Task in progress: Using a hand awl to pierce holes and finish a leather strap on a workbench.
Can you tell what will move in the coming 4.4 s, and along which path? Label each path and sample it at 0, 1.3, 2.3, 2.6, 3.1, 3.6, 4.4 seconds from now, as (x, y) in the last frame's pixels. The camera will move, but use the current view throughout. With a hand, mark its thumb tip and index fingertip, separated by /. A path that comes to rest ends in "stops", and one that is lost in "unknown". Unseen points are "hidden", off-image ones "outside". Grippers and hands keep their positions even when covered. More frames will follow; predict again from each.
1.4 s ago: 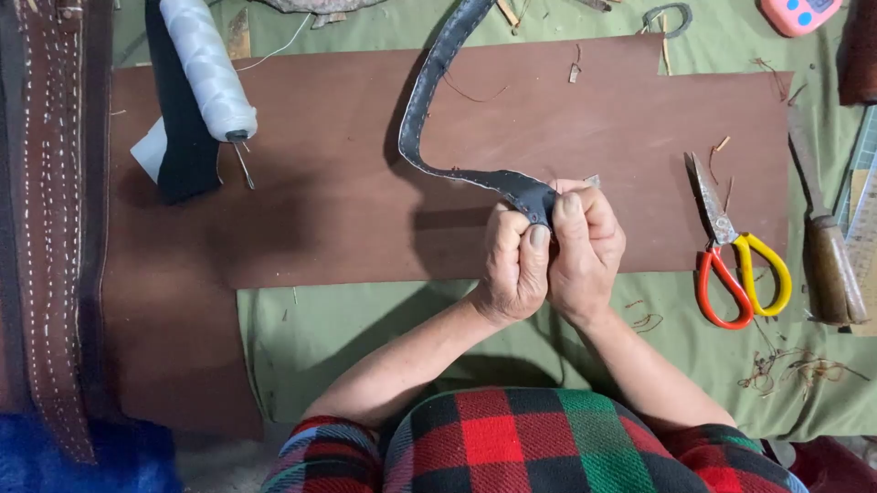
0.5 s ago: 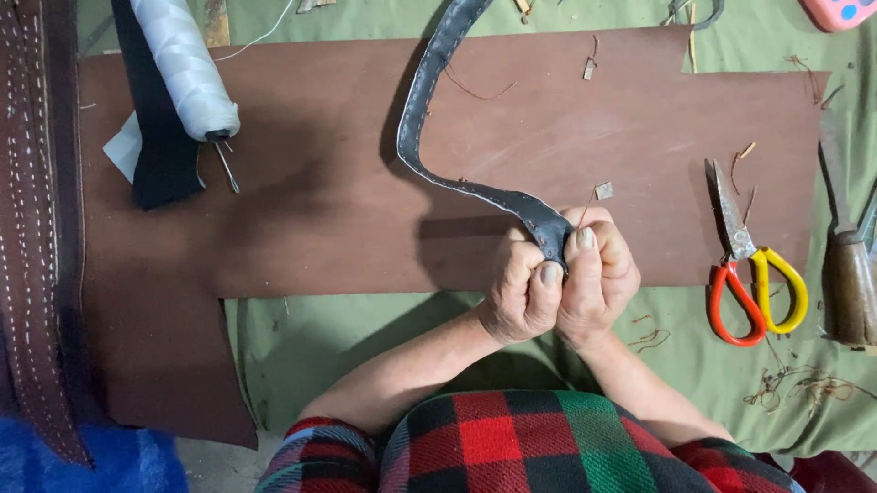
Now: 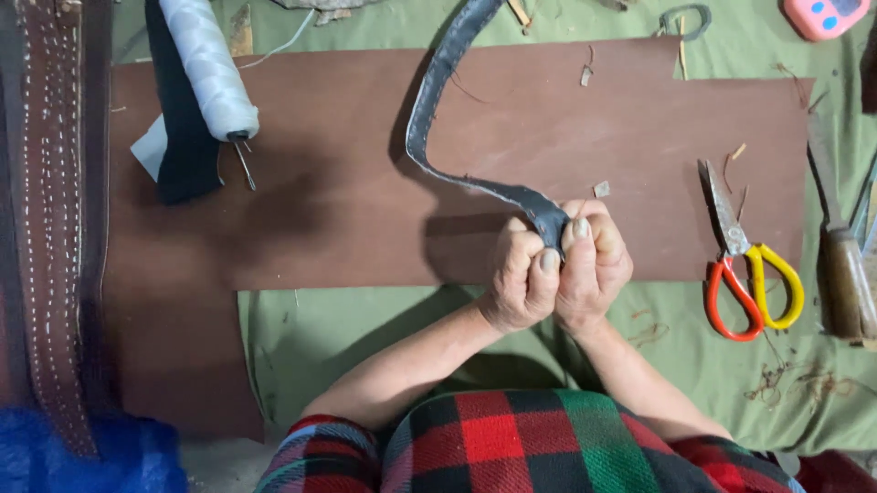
black stitched leather strap: (417, 142) (419, 145) (413, 142) (398, 143) (416, 161) (442, 187) (437, 191)
left hand: (549, 257)/(546, 260) (550, 242)/(544, 250) (538, 230)/(537, 244) (513, 208)/(528, 236) (500, 252)/(517, 272) (496, 279)/(513, 294) (499, 271)/(516, 284)
right hand: (580, 220)/(570, 258) (577, 231)/(571, 245) (573, 220)/(561, 239) (563, 219)/(550, 200) (559, 301)/(517, 325) (560, 334)/(531, 319) (565, 326)/(524, 328)

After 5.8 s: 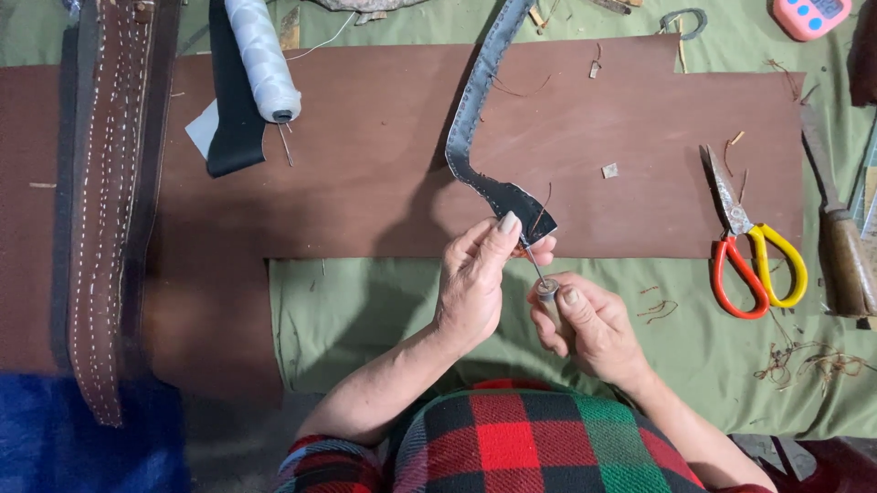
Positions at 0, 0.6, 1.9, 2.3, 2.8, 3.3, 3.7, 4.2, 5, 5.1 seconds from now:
black stitched leather strap: (459, 142) (461, 142) (470, 132) (472, 135) (465, 151) (456, 160) stops
wooden-handled awl: (551, 299) (547, 273) (564, 287) (570, 285) (571, 277) (565, 284) (561, 293) (559, 304) (550, 305) (549, 305)
left hand: (509, 218)/(533, 246) (540, 230)/(542, 256) (574, 239)/(517, 249) (554, 208)/(543, 223) (544, 221)/(541, 219) (520, 219)/(515, 223) (520, 219)/(510, 212) (510, 230)/(515, 230) stops
right hand: (568, 289)/(532, 288) (554, 275)/(532, 265) (573, 291)/(555, 283) (580, 288)/(559, 282) (578, 280)/(562, 277) (571, 289)/(554, 281) (572, 285)/(542, 294) (572, 284)/(539, 304) (562, 290)/(532, 307) (560, 291)/(530, 308)

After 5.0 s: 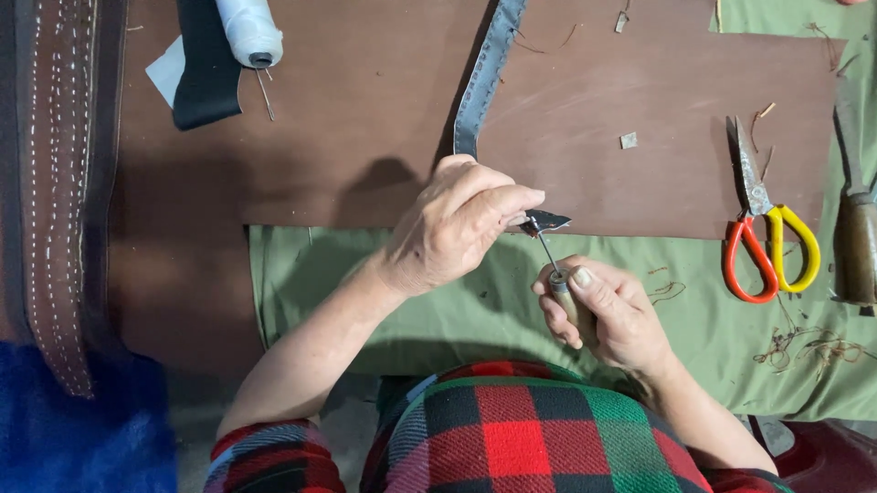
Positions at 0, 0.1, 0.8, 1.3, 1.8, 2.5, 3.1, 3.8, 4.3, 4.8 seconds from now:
black stitched leather strap: (467, 123) (468, 124) (469, 126) (465, 127) (461, 129) (468, 128) (466, 127) (479, 103) stops
wooden-handled awl: (562, 290) (561, 290) (564, 278) (557, 283) (553, 267) (548, 280) (550, 277) (571, 254) (570, 255) (565, 262)
left hand: (521, 206)/(532, 199) (523, 210)/(531, 203) (473, 207)/(468, 199) (513, 213)/(518, 235) (508, 207)/(509, 234) (495, 222)/(485, 210) (509, 224)/(513, 212) (532, 189)/(535, 189) (530, 195)/(532, 195) (519, 196)/(525, 194)
right hand: (576, 274)/(541, 291) (575, 275)/(539, 292) (577, 272)/(544, 276) (572, 278)/(534, 275) (536, 284)/(556, 257) (548, 298)/(542, 271) (549, 293)/(545, 269) (564, 270)/(571, 244) (563, 272)/(563, 248) (571, 268)/(556, 255)

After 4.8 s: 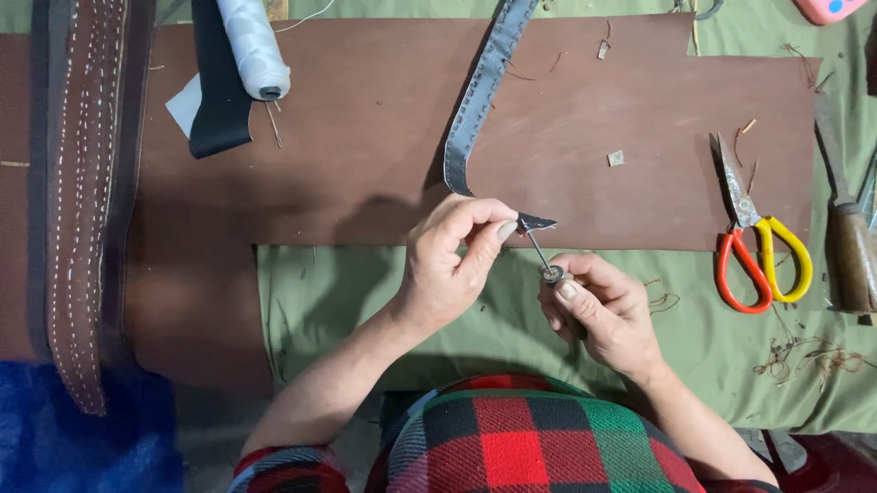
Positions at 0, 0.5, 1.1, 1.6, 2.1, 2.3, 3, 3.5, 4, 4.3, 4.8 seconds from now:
black stitched leather strap: (462, 137) (468, 143) (474, 145) (468, 148) (473, 144) (477, 131) (483, 125) (487, 118) (492, 119) stops
wooden-handled awl: (555, 278) (550, 305) (553, 308) (555, 304) (553, 294) (555, 273) (559, 286) (564, 267) (568, 264) (552, 268) (547, 265)
left hand: (504, 216)/(511, 214) (499, 232)/(506, 231) (488, 237)/(509, 238) (506, 235)/(509, 233) (504, 221)/(508, 219) (501, 219)/(507, 219) (504, 212)/(507, 206) (480, 185)/(496, 170) (502, 204)/(486, 167) (504, 204)/(486, 182) (507, 205)/(495, 188)
right hand: (560, 284)/(546, 272) (562, 306)/(537, 301) (568, 300)/(536, 301) (566, 294)/(531, 290) (566, 291)/(537, 280) (550, 288)/(546, 268) (568, 274)/(547, 280) (569, 274)/(552, 260) (571, 275)/(559, 244) (556, 279)/(539, 255) (552, 274)/(535, 251)

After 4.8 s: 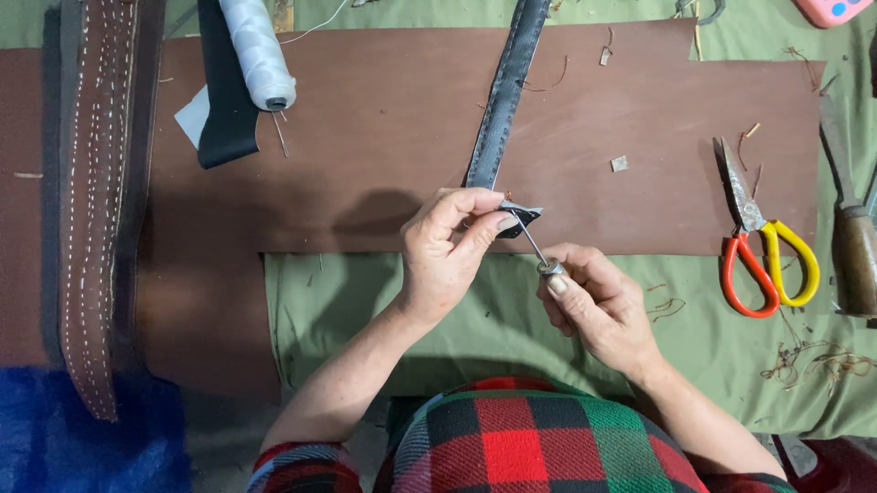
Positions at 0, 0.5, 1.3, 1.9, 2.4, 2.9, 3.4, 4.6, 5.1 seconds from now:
black stitched leather strap: (492, 134) (492, 136) (487, 148) (491, 140) (499, 118) (493, 132) (490, 141) (481, 132) (481, 134)
wooden-handled awl: (551, 271) (555, 276) (550, 284) (529, 269) (545, 212) hidden hidden (548, 291) (550, 296)
left hand: (511, 213)/(498, 196) (508, 221)/(503, 214) (497, 235)/(504, 238) (501, 226)/(507, 232) (532, 200)/(537, 209) (538, 218)/(552, 225) (552, 228)/(560, 239) (513, 220)/(520, 225) (515, 231)/(518, 224)
right hand: (556, 281)/(539, 258) (556, 289)/(548, 265) (542, 297)/(546, 267) (525, 277)/(523, 254) (570, 202)/(539, 206) (556, 206)/(558, 224) (561, 213)/(563, 226) (556, 256)/(522, 287) (558, 263)/(526, 292)

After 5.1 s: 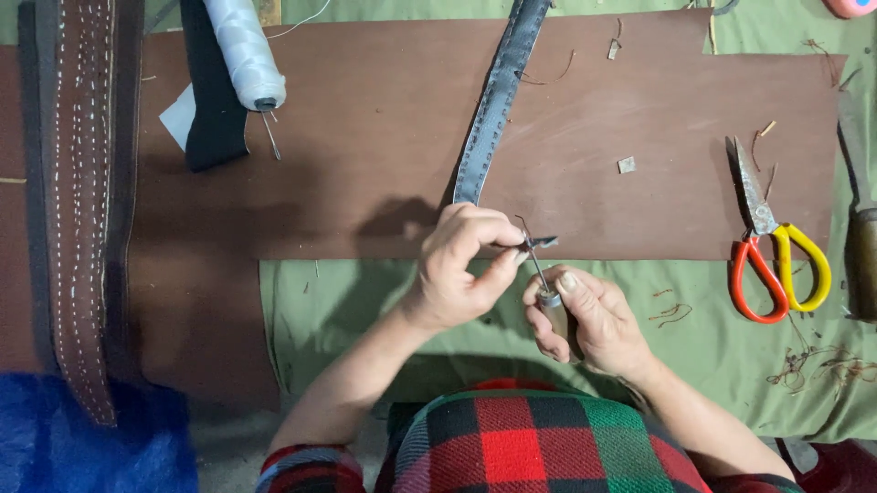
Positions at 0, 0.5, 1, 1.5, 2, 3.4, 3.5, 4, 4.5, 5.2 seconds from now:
black stitched leather strap: (481, 142) (481, 146) (486, 142) (486, 142) (484, 142) (489, 113) (488, 109) (490, 115) (490, 117) (490, 124)
wooden-handled awl: (554, 310) (556, 321) (557, 313) (559, 310) (556, 309) (573, 299) (574, 298) (571, 298) (573, 297) (566, 305)
left hand: (517, 245)/(521, 238) (520, 254)/(528, 255) (523, 224)/(525, 230) (516, 221)/(517, 226) (514, 221)/(515, 226) (528, 184)/(539, 171) (522, 180)/(534, 176) (525, 184)/(531, 182) (510, 190)/(518, 188) (540, 199)/(541, 210)
right hand: (562, 275)/(528, 304) (561, 287)/(531, 320) (565, 281)/(532, 310) (566, 274)/(531, 301) (562, 275)/(530, 302) (577, 259)/(543, 295) (577, 259)/(543, 295) (576, 260)/(540, 291) (579, 259)/(541, 292) (571, 267)/(538, 300)

